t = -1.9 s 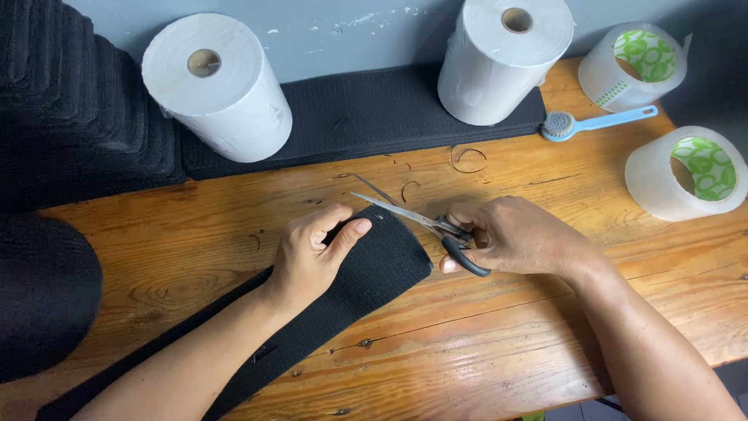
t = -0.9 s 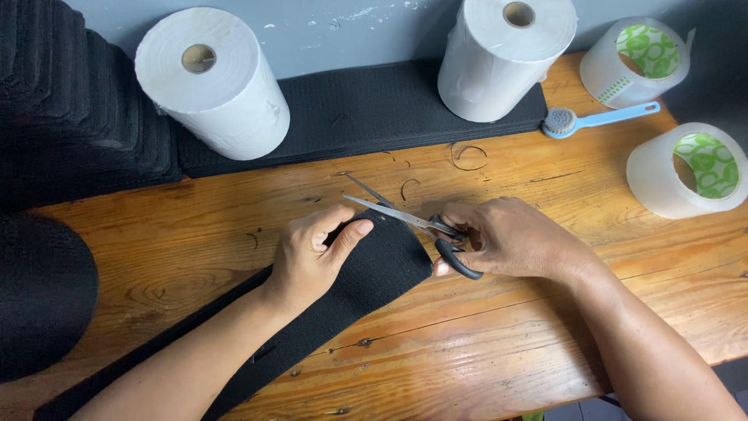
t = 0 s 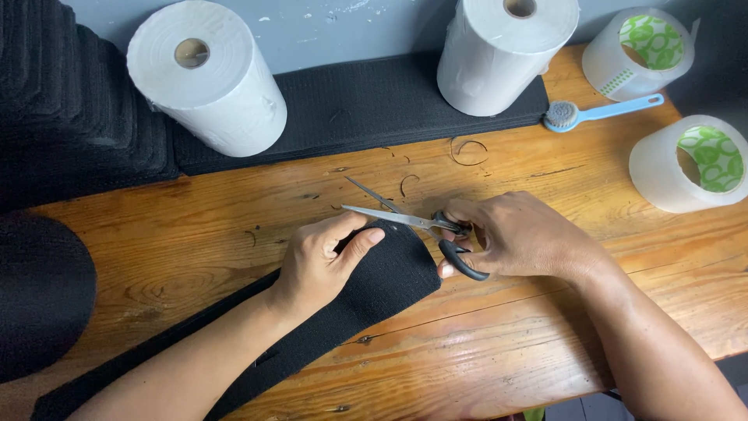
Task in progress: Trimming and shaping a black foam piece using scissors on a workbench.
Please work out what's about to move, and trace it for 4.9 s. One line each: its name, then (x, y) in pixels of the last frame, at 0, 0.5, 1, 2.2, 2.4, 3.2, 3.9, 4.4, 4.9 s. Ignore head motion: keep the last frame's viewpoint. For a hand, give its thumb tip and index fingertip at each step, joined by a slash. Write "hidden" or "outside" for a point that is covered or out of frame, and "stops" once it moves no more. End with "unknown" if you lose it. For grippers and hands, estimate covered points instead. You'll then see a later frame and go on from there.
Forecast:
right hand: (436, 267)/(461, 240) (444, 261)/(465, 240) (450, 255)/(473, 243) (431, 274)/(467, 247) (434, 273)/(467, 248) (436, 268)/(467, 250) (440, 271)/(469, 250) (450, 259)/(476, 242) (440, 277)/(474, 252)

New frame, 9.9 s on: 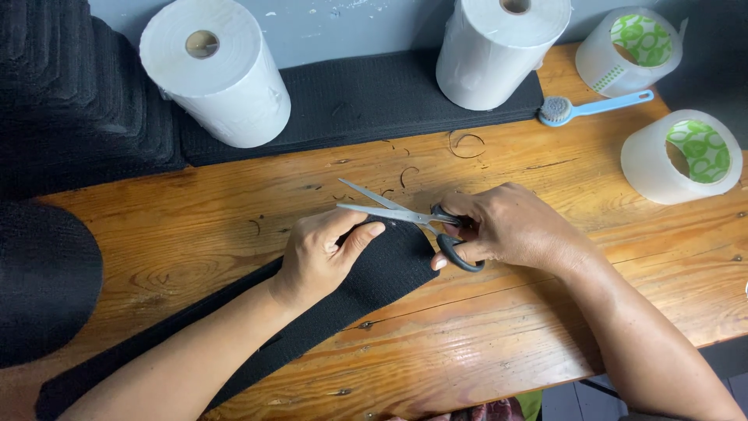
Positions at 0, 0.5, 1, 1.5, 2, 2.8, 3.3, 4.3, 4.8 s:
black-handled scissors: (418, 218) (431, 209) (439, 192) (433, 190) (414, 195) (411, 198) (409, 187) (401, 195) (410, 179)
long black foam piece: (311, 319) (309, 318) (309, 320) (305, 320) (301, 311) (301, 312) (291, 308) (281, 315) (279, 309)
left hand: (378, 224)/(371, 228) (378, 222)/(372, 226) (374, 229)/(369, 231) (372, 214)/(361, 223) (372, 199)/(360, 221) (370, 202)/(374, 200) (358, 182)/(358, 188) (337, 205)/(314, 213) (328, 198)/(307, 207)
right hand: (435, 265)/(460, 234) (442, 257)/(467, 228) (456, 232)/(469, 208) (436, 234)/(450, 224) (415, 242)/(426, 241) (414, 241)/(425, 238) (406, 231)/(415, 231) (400, 232)/(409, 229) (394, 224)/(403, 225)

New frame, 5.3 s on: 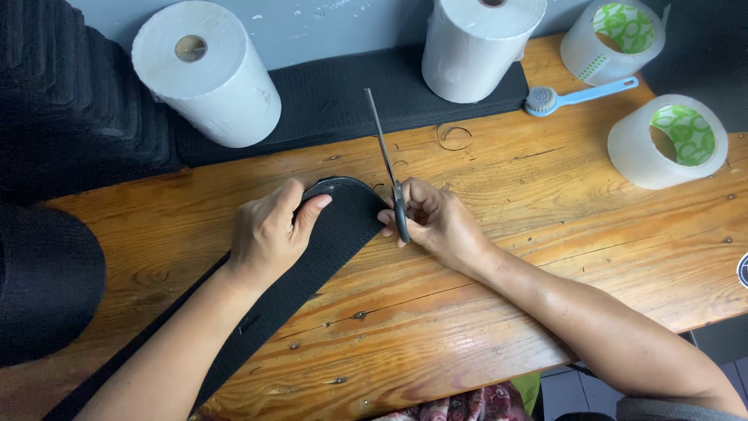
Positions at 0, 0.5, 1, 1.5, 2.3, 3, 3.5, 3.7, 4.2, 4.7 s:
black-handled scissors: (392, 179) (394, 179) (382, 185) (404, 163) (398, 169) (382, 195) (376, 201) stops
long black foam piece: (269, 304) (267, 305) (244, 294) (260, 310) (257, 306) stops
left hand: (322, 195)/(302, 211) (330, 203)/(302, 209) (295, 176)/(271, 177) (330, 195)/(305, 195) (308, 188)/(293, 185) (291, 177)/(274, 181) stops
right hand: (382, 217)/(393, 220) (383, 214)/(392, 215) (378, 223)/(390, 226) (388, 202)/(392, 203) (384, 210)/(393, 212) (381, 236)/(396, 231) (377, 246)/(397, 236) (375, 245)/(399, 236) (376, 244)/(398, 236) (378, 243)/(395, 241)

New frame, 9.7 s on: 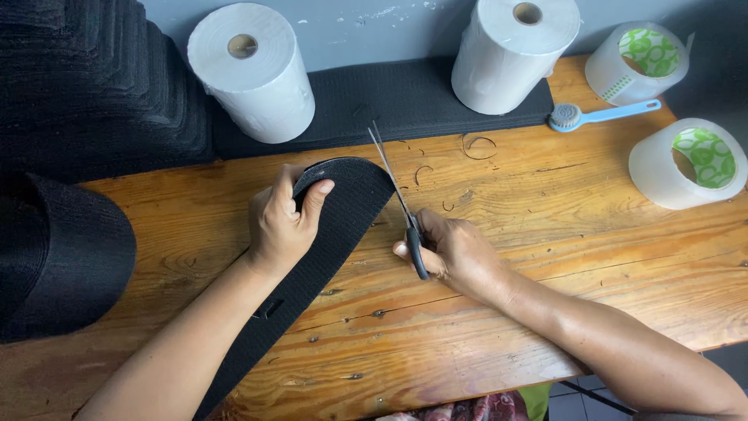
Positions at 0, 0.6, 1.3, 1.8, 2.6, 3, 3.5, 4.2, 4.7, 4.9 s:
black-handled scissors: (404, 206) (434, 173) (489, 163) (479, 191) (483, 227) stops
long black foam piece: (279, 298) (278, 298) (285, 297) (302, 308) (342, 282) (358, 247) (386, 177) (367, 168) (400, 215) (400, 222)
left hand: (328, 181)/(311, 185) (326, 177)/(310, 180) (337, 187)/(325, 173) (389, 198)/(368, 189) (431, 210)/(425, 173) (402, 220)/(377, 212) (385, 109)/(378, 83) (327, 187)/(329, 205) (361, 276)/(385, 266) (361, 264)/(367, 190)
right hand: (400, 245)/(417, 246) (420, 214)/(432, 225) (514, 181)/(527, 160) (505, 200)/(524, 192) (459, 188)/(469, 203) (504, 147)/(525, 169) (459, 220)/(426, 194) (486, 192)/(491, 183) (496, 203)/(477, 206) (494, 217)/(469, 203)

